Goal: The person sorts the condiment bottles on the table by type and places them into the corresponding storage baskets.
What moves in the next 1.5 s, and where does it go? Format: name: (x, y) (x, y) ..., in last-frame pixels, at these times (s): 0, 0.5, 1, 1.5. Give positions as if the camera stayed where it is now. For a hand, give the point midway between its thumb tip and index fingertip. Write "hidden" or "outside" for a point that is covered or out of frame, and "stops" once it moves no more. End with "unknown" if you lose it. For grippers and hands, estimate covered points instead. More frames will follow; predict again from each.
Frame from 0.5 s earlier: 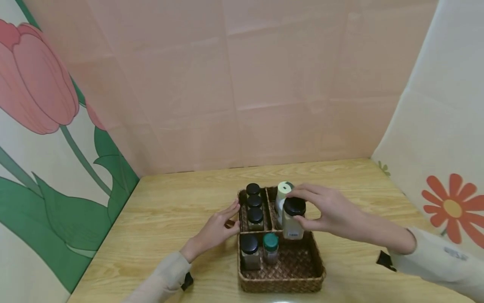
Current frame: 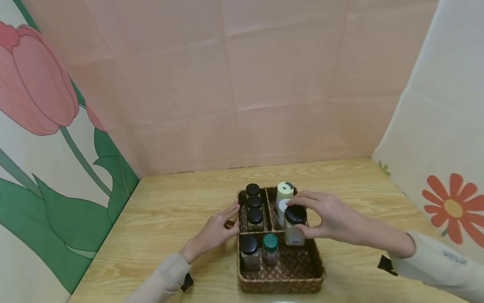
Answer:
large clear spice jar with black lid: (295, 226) (294, 234) (292, 244) (290, 248)
right hand: (303, 214) (303, 223) (300, 237) (299, 242)

